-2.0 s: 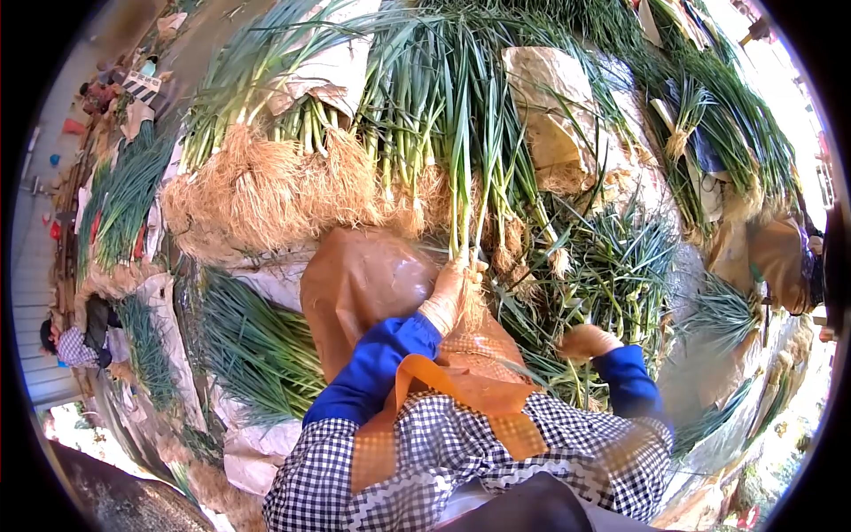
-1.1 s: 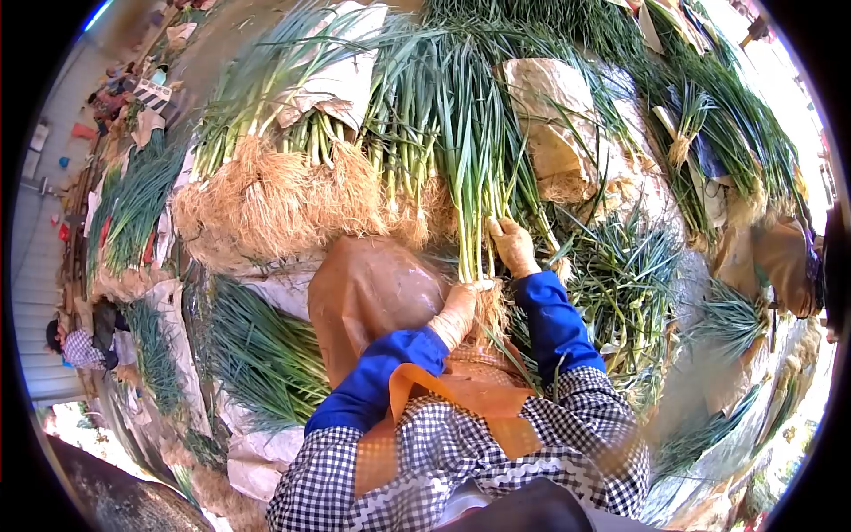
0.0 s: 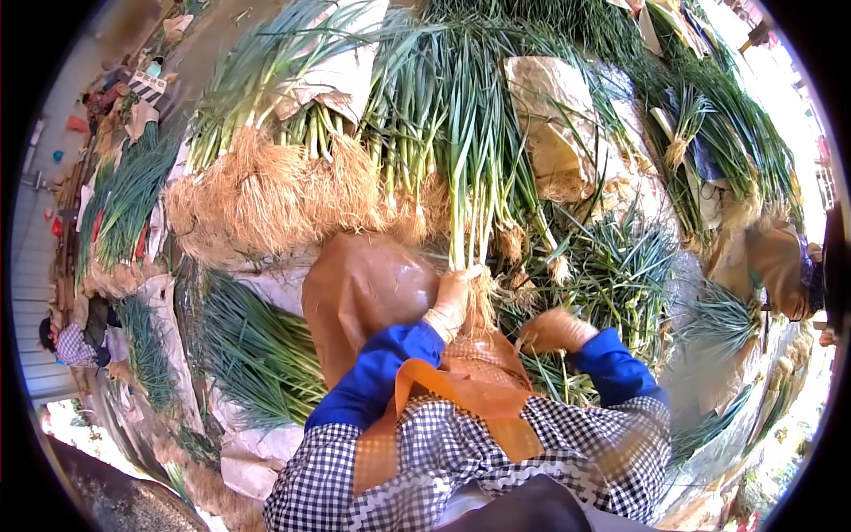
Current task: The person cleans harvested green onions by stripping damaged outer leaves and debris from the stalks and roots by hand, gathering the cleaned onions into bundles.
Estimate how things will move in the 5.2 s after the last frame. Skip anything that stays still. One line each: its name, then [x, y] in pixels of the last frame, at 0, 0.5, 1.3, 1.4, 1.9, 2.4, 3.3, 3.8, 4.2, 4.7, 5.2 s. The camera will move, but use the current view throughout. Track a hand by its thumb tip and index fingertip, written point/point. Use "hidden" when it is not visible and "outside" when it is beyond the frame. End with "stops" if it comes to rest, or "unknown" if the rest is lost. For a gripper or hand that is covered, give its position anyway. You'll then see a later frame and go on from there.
bunch of green onions: [471, 176] [471, 178] [451, 164] [450, 165] [487, 197] [483, 191] [481, 189] [486, 191] [487, 188] stops
left hand: [478, 266]/[482, 267] [478, 267]/[480, 263] [467, 259]/[466, 254] [468, 261]/[466, 255] [506, 294]/[507, 293] [489, 284]/[488, 278] [489, 282]/[484, 270] [487, 286]/[485, 269] [487, 283]/[488, 270] [489, 277]/[496, 275] [485, 277]/[492, 270]
right hand: [521, 346]/[527, 337] [475, 243]/[479, 247] [540, 233]/[552, 232] [541, 230]/[545, 231] [516, 232]/[515, 238] [606, 309]/[610, 313] [601, 298]/[598, 301] [500, 293]/[506, 295] [527, 238]/[512, 238] [506, 286]/[507, 268] [497, 271]/[495, 266]

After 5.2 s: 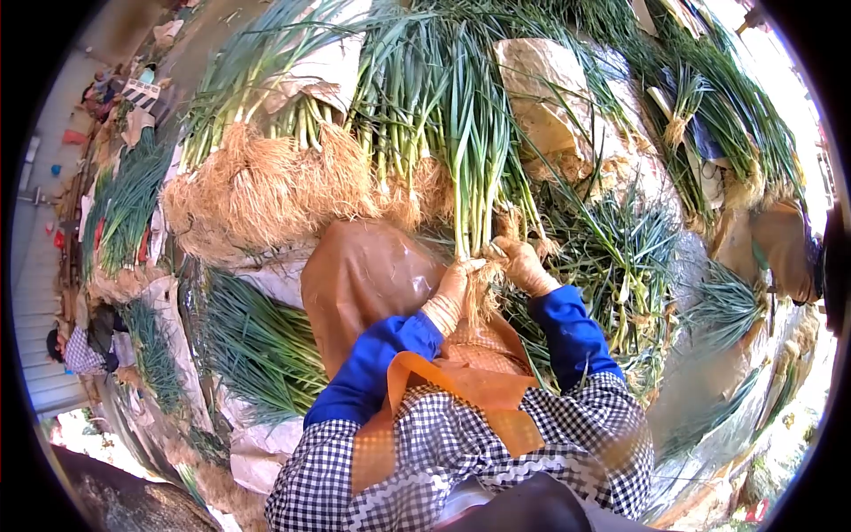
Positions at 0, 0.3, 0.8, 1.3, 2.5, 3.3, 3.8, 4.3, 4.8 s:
bunch of green onions: [475, 166] [472, 165] [472, 165] [444, 152] [477, 170] [439, 164] [463, 184] [467, 182] [471, 188]
left hand: [481, 260]/[488, 252] [480, 258]/[481, 250] [474, 262]/[476, 249] [463, 243]/[472, 231] [486, 257]/[500, 259] [460, 282]/[472, 263] [496, 284]/[509, 273] [481, 280]/[500, 273] [491, 282]/[502, 277]
right hand: [492, 253]/[491, 248] [528, 332]/[524, 326] [542, 329]/[544, 346] [518, 214]/[529, 216] [514, 251]/[510, 236] [569, 239]/[574, 238] [526, 239]/[534, 237] [506, 220]/[498, 213] [538, 260]/[547, 263]

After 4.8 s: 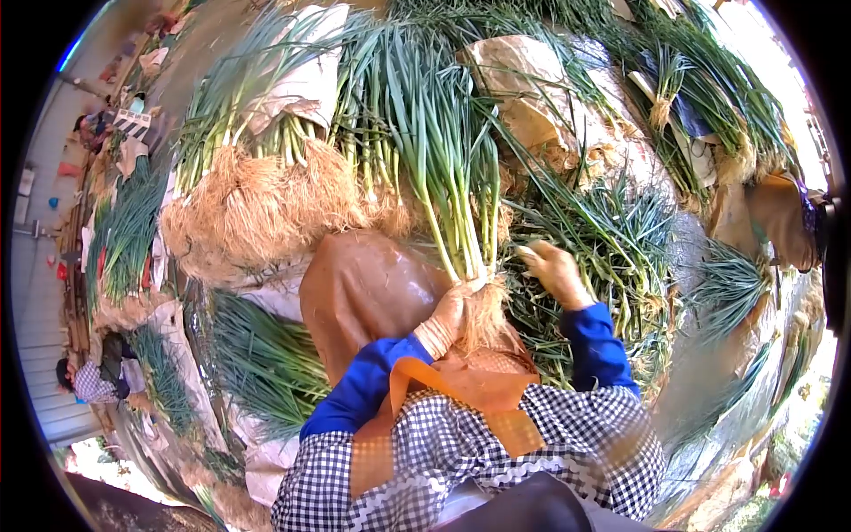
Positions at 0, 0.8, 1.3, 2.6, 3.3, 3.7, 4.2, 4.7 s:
left hand: [483, 279]/[494, 274] [483, 284]/[490, 279] [485, 286]/[490, 282] [471, 277]/[484, 272] [468, 274]/[484, 273] stops
right hand: [528, 254]/[538, 255] [522, 247]/[533, 248] [499, 229]/[498, 229] [502, 279]/[509, 292] [492, 261]/[488, 269] [540, 221]/[534, 233] [490, 254]/[487, 259] [486, 282]/[491, 275]

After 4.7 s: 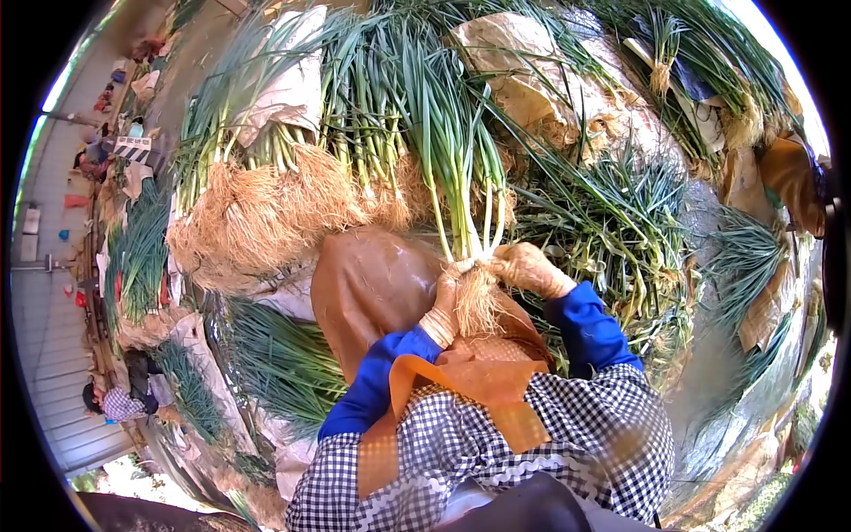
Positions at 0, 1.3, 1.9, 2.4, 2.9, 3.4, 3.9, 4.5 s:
bunch of green onions: [459, 177] [410, 168] [432, 172] [433, 171] [437, 173] [428, 165] stops
left hand: [465, 261]/[483, 259] [426, 277]/[462, 253] [449, 268]/[476, 255] [440, 266]/[473, 252] [437, 265]/[473, 251] [429, 260]/[463, 251] stops
right hand: [489, 269]/[494, 261] [539, 226]/[532, 225] [483, 232]/[481, 232] [484, 209]/[470, 191] [495, 231]/[493, 235] [558, 263]/[561, 274] [473, 205]/[463, 177] [570, 312]/[575, 309]

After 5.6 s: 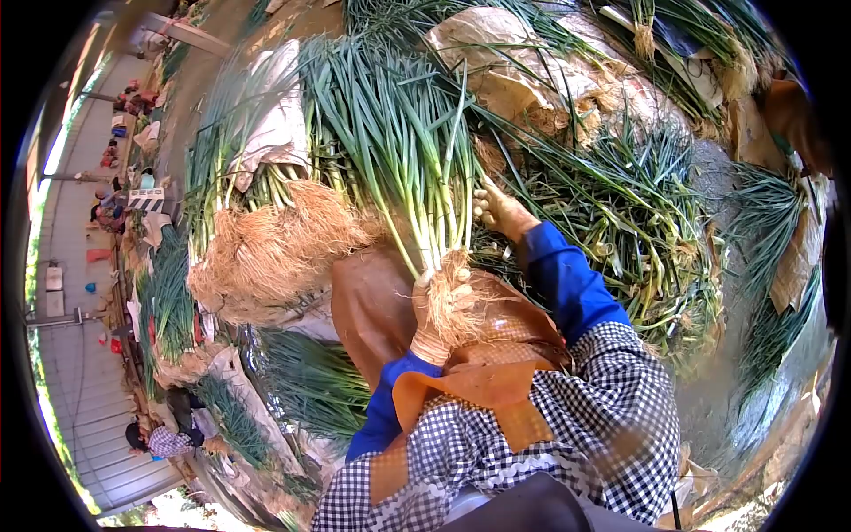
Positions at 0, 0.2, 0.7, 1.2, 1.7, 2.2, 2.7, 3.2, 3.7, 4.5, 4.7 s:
bunch of green onions: [419, 184] [421, 183] [418, 184] [426, 190] [422, 192] [412, 199] [385, 207] [383, 214] [345, 217] [361, 217] [376, 211]
left hand: [433, 270]/[463, 252] [434, 268]/[462, 250] [432, 270]/[460, 251] [444, 277]/[469, 266] [444, 280]/[462, 270] [417, 291]/[434, 286] [370, 306]/[387, 297] [354, 310]/[382, 305] [298, 296]/[328, 279] [288, 293]/[309, 258] [313, 287]/[341, 249]
right hand: [484, 184]/[472, 197] [477, 202]/[469, 202] [559, 219]/[563, 221] [475, 247]/[476, 245] [484, 243]/[483, 247] [488, 190]/[492, 184] [583, 142]/[578, 138] [485, 156]/[475, 158] [412, 294]/[403, 254] [558, 212]/[563, 197] [430, 321]/[412, 301]

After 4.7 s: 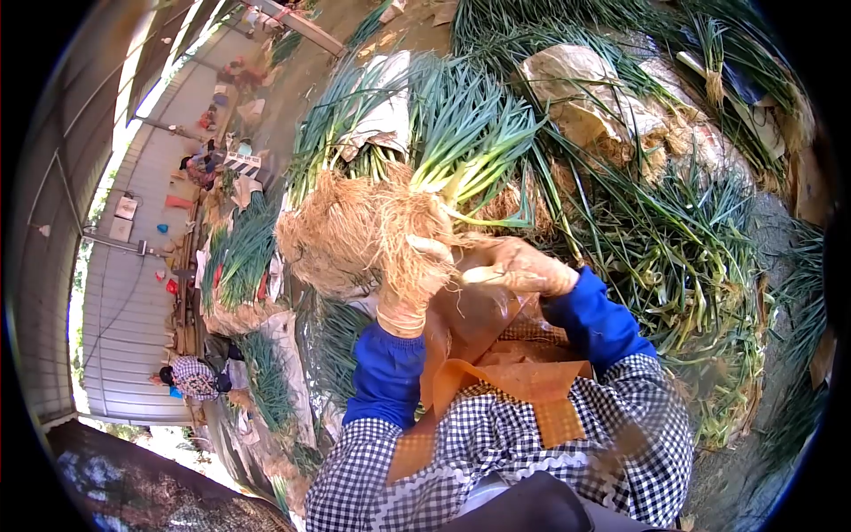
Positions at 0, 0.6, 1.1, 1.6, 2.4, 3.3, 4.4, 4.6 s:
bunch of green onions: [455, 173] [433, 206] [384, 293] [334, 294] [318, 276] [237, 404] [336, 331] [336, 331]
single green onion with roots: [553, 206] [553, 206] hidden hidden hidden hidden [533, 177] [531, 175]
left hand: [394, 219]/[423, 196] [377, 281]/[400, 267] [303, 322]/[290, 313] [239, 310]/[246, 299] [193, 301]/[204, 285] [245, 395]/[243, 395] [417, 393]/[406, 396] [384, 305]/[389, 299]
right hand: [479, 271]/[469, 259] [619, 235]/[621, 223] [363, 274]/[339, 263] [469, 214]/[466, 209] [328, 273]/[315, 266] [572, 212]/[579, 209] [565, 229]/[581, 229] [550, 222]/[554, 228]

